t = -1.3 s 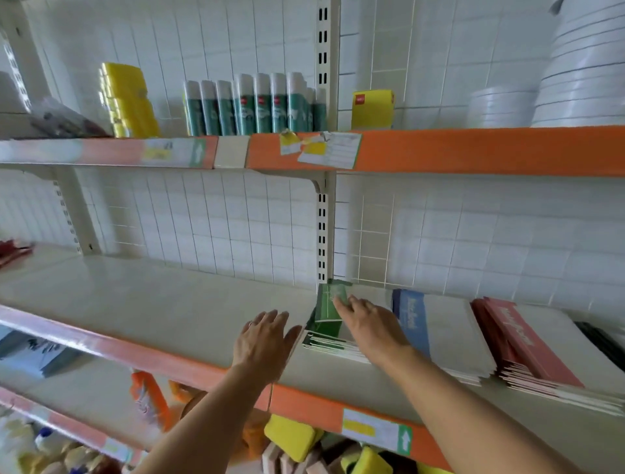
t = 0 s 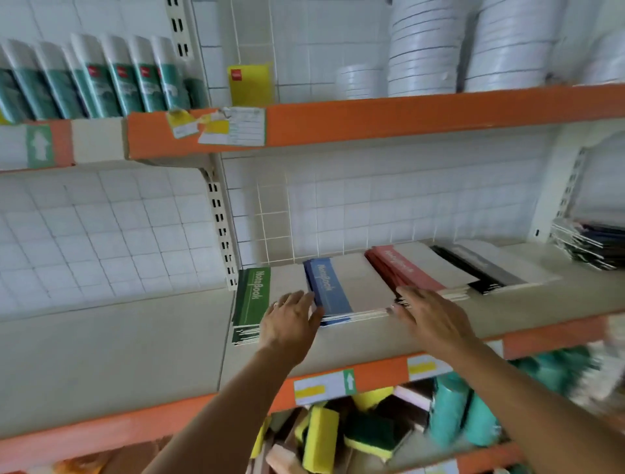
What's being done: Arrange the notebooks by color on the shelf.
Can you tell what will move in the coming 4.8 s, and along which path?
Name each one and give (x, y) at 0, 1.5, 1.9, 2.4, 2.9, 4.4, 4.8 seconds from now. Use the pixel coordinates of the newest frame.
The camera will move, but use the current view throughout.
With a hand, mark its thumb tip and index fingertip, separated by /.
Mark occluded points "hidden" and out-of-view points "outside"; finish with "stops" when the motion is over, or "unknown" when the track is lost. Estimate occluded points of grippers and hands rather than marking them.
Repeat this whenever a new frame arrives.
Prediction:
red and white notebook: hidden (622, 214) (622, 214) (622, 214) (622, 214) outside outside
pile of mixed-color notebooks: (596, 242) (596, 242) (596, 242) (596, 242) (610, 261) (609, 274) (601, 263)
left hand: (319, 303)/(313, 289) outside outside outside outside/(590, 239) outside/(617, 234) outside
right hand: (391, 302)/(393, 285) outside outside outside outside outside outside

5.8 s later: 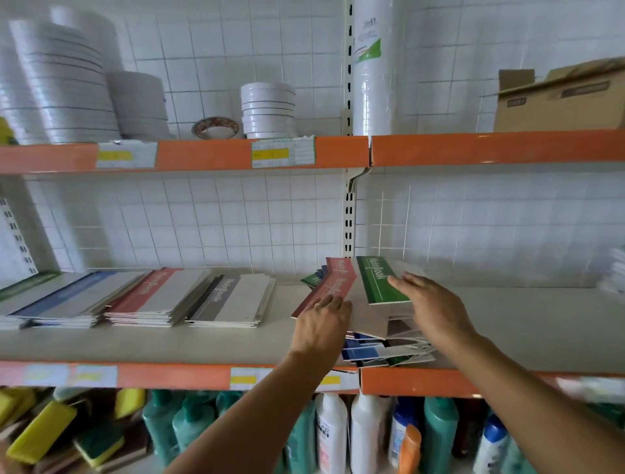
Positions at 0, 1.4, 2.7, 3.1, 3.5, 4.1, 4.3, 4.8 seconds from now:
green and white notebook: (393, 279) (199, 274) (181, 274) (107, 283) (37, 276) (45, 293) (47, 293) (51, 289)
red and white notebook: (342, 293) (122, 293) (157, 292) stops
left hand: (338, 327)/(346, 308) (91, 303)/(113, 281) (85, 287)/(97, 279) outside/(7, 304) outside outside outside outside
right hand: (425, 297)/(389, 263) (202, 290)/(179, 261) (155, 284)/(147, 259) (73, 295)/(59, 269) outside outside outside outside/(16, 288)

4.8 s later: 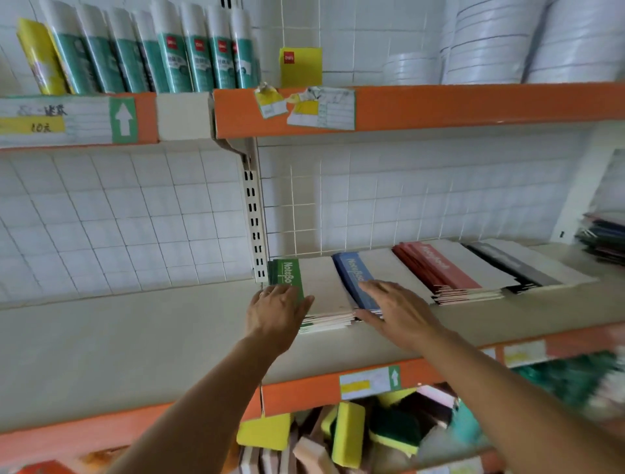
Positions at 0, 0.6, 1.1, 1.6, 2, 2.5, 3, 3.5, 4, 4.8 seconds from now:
left hand: (310, 294)/(301, 295) (531, 337)/(500, 323) outside outside outside outside outside outside outside outside
right hand: (355, 308)/(359, 277) (623, 364)/(609, 329) outside outside outside outside outside outside outside outside

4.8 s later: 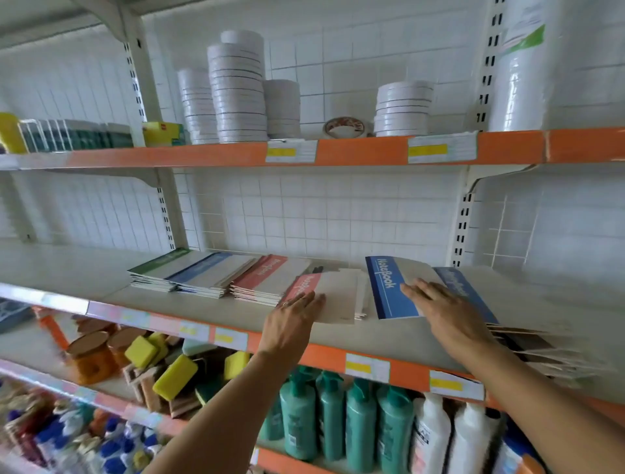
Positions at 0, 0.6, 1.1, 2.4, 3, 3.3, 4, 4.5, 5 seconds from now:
red and white notebook: (318, 296) (258, 276) (272, 278) stops
blue and white notebook: (407, 286) (333, 281) (326, 269) (214, 267) (220, 268) stops
left hand: (304, 306)/(324, 279) (238, 285)/(257, 269) (271, 302)/(274, 278) (161, 265)/(167, 260) (172, 262)/(177, 255) (173, 263)/(180, 258) (225, 297)/(239, 288) (319, 340)/(328, 325) (410, 325)/(416, 307)
right hand: (455, 339)/(416, 302) (345, 295)/(324, 266) (335, 278)/(318, 254) (200, 271)/(195, 257) (184, 279)/(202, 264) (187, 276)/(206, 262) (256, 321)/(281, 309) (394, 376)/(425, 355) (491, 354)/(518, 333)

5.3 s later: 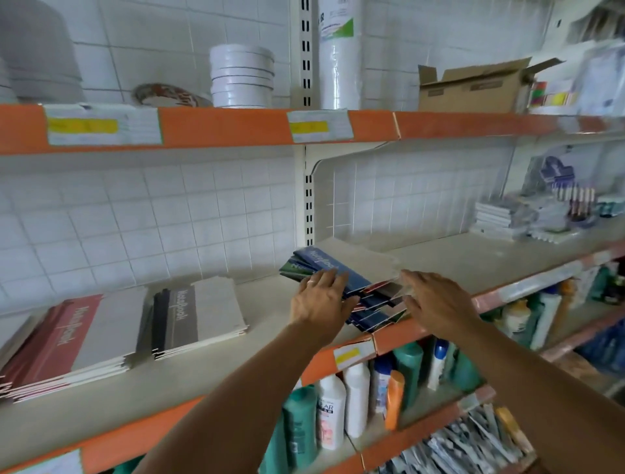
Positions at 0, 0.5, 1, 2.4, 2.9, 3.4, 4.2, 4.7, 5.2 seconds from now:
blue and white notebook: (347, 264) (350, 264) (341, 262) (266, 309) (218, 300) (151, 310) outside outside outside
gray and white notebook: hidden hidden hidden (371, 268) (359, 267) (247, 278) (193, 308) stops
left hand: (355, 292)/(345, 267) (377, 290)/(362, 263) (353, 289)/(358, 263) (274, 326)/(285, 287) (210, 313)/(227, 279) (130, 359)/(159, 322) outside outside outside
right hand: (402, 291)/(399, 264) (407, 282)/(393, 249) (376, 283)/(388, 237) (389, 293)/(366, 268) (366, 263)/(345, 253) (272, 299)/(229, 274) (189, 336)/(166, 322) (172, 353)/(165, 321) (172, 361)/(164, 316)

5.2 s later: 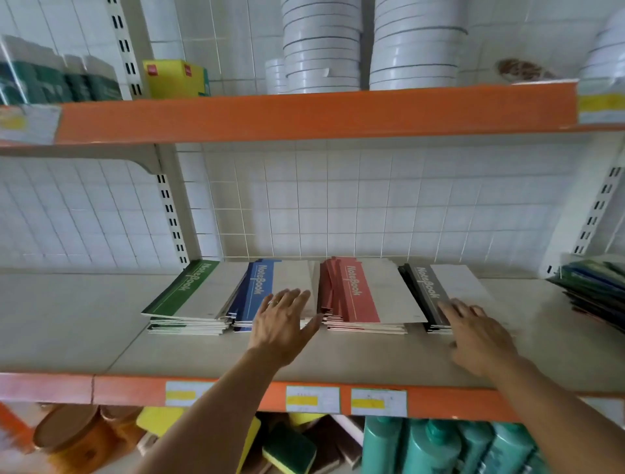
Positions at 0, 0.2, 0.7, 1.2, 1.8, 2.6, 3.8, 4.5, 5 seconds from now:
gray and white notebook: outside outside outside outside outside outside (542, 272) (452, 298) (443, 288)
green and white notebook: hidden hidden (608, 275) (608, 275) (608, 275) outside (498, 326) (334, 330) (287, 311)
left hand: (322, 314)/(311, 286) (357, 310)/(344, 298) (576, 356)/(529, 341) outside outside outside (584, 369)/(584, 317) (336, 432)/(360, 367) (288, 359)/(299, 334)
right hand: (452, 341)/(439, 294) (475, 344)/(461, 298) outside outside outside outside outside (504, 336)/(467, 307) (444, 317)/(436, 299)

